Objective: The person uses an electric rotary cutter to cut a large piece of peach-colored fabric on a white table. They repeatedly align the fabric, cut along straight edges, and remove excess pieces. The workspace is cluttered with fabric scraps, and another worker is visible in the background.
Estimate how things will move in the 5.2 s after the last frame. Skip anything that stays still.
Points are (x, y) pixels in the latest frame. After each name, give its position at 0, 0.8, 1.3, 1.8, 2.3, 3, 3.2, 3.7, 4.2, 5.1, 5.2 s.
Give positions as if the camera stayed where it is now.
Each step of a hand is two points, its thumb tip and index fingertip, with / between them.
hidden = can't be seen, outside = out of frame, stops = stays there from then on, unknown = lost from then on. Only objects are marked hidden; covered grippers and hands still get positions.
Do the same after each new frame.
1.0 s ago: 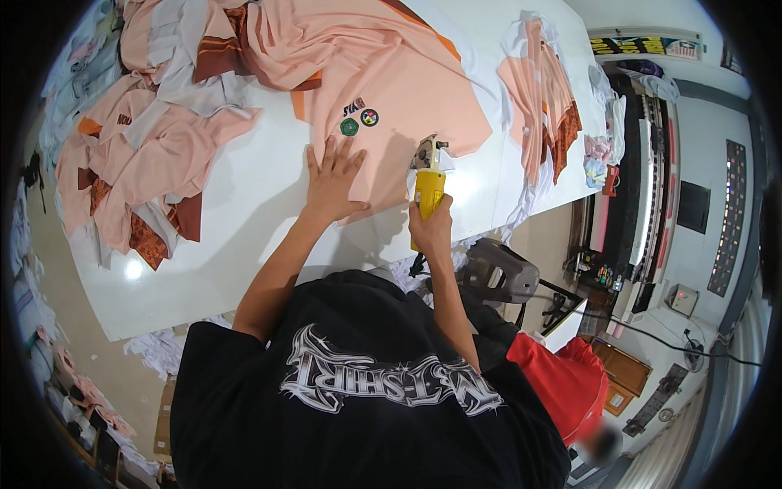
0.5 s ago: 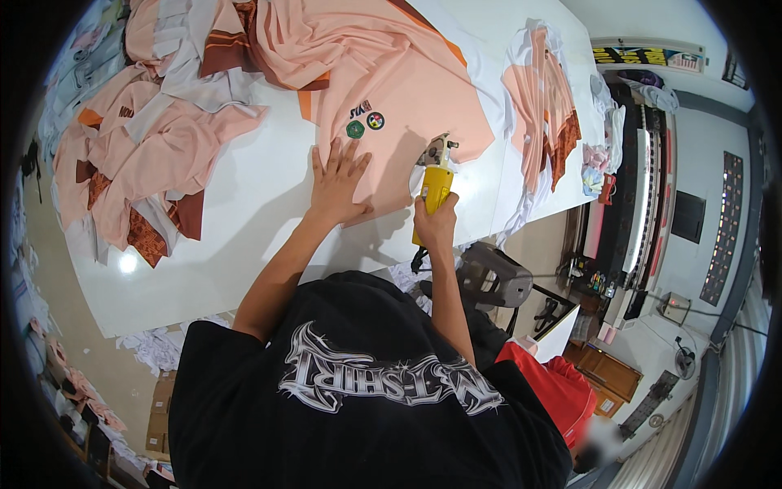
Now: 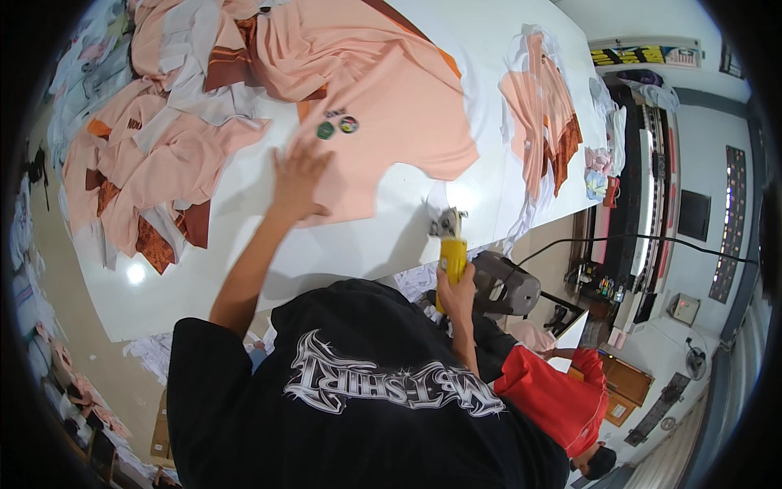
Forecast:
yellow electric rotary cutter: (452, 253) (452, 267) (490, 256) (511, 198) (497, 185) (455, 249) (447, 257) (440, 244) (440, 224) (442, 164) (443, 162)
peach shirt panel with logos and brown-orange stripes: (373, 104) (336, 121) (349, 106) (385, 122) (383, 34) (356, 85) (353, 93) (355, 90) stops
left hand: (323, 215)/(330, 152) (364, 215)/(350, 173) (347, 44)/(321, 24) (431, 82)/(433, 55) (428, 94)/(397, 57) (377, 214)/(364, 151) (372, 216)/(363, 152) (377, 216)/(369, 152) (379, 216)/(372, 152) (381, 214)/(380, 158) (381, 213)/(380, 158)
right hand: (442, 270)/(461, 263) (439, 284)/(460, 274) (474, 267)/(490, 258) (503, 214)/(516, 204) (491, 202)/(501, 192) (454, 269)/(468, 250) (446, 277)/(462, 256) (435, 265)/(453, 247) (436, 244)/(452, 229) (428, 181)/(448, 178) (429, 178)/(448, 176)

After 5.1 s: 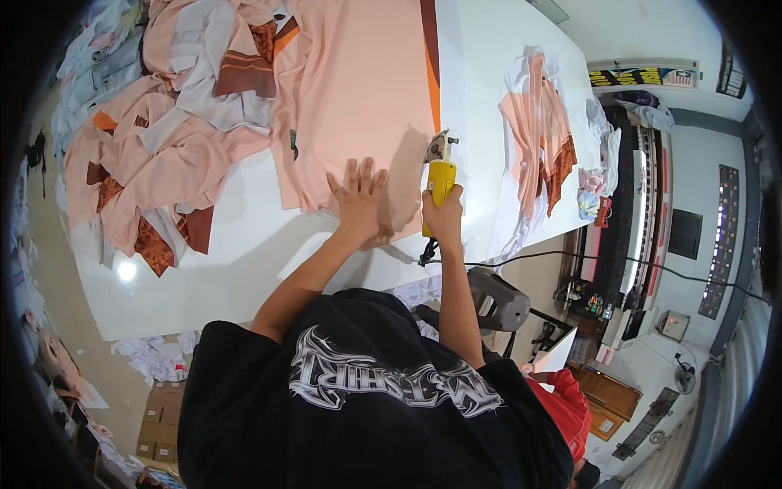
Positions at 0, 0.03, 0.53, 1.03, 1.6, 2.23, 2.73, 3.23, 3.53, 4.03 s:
yellow electric rotary cutter: (441, 178) (442, 177) (448, 157) (454, 164) (455, 137) (454, 76) (452, 32) (449, 3) (457, 68) (470, 246)
peach shirt panel with logos and brown-orange stripes: (360, 98) (360, 98) (361, 96) (359, 101) (354, 99) (353, 90) (350, 85) (347, 83) (349, 85) (327, 73)
long white fabric offcut: (457, 149) (457, 149) (457, 149) (457, 149) (457, 149) (457, 149) (457, 149) (457, 149) (457, 149) (435, 260)
left hand: (380, 225)/(381, 170) (379, 224)/(382, 170) (388, 225)/(386, 167) (382, 232)/(378, 170) (375, 236)/(373, 172) (371, 243)/(371, 177) (372, 249)/(369, 183) (372, 248)/(366, 187) (355, 193)/(347, 154) (269, 93)/(265, 83)
right hand: (427, 194)/(446, 192) (428, 192)/(447, 190) (434, 167)/(454, 171) (441, 179)/(461, 178) (444, 152)/(462, 149) (444, 87)/(461, 87) (443, 42)/(461, 41) (440, 10)/(458, 11) (447, 76)/(462, 74) (461, 254)/(475, 251)

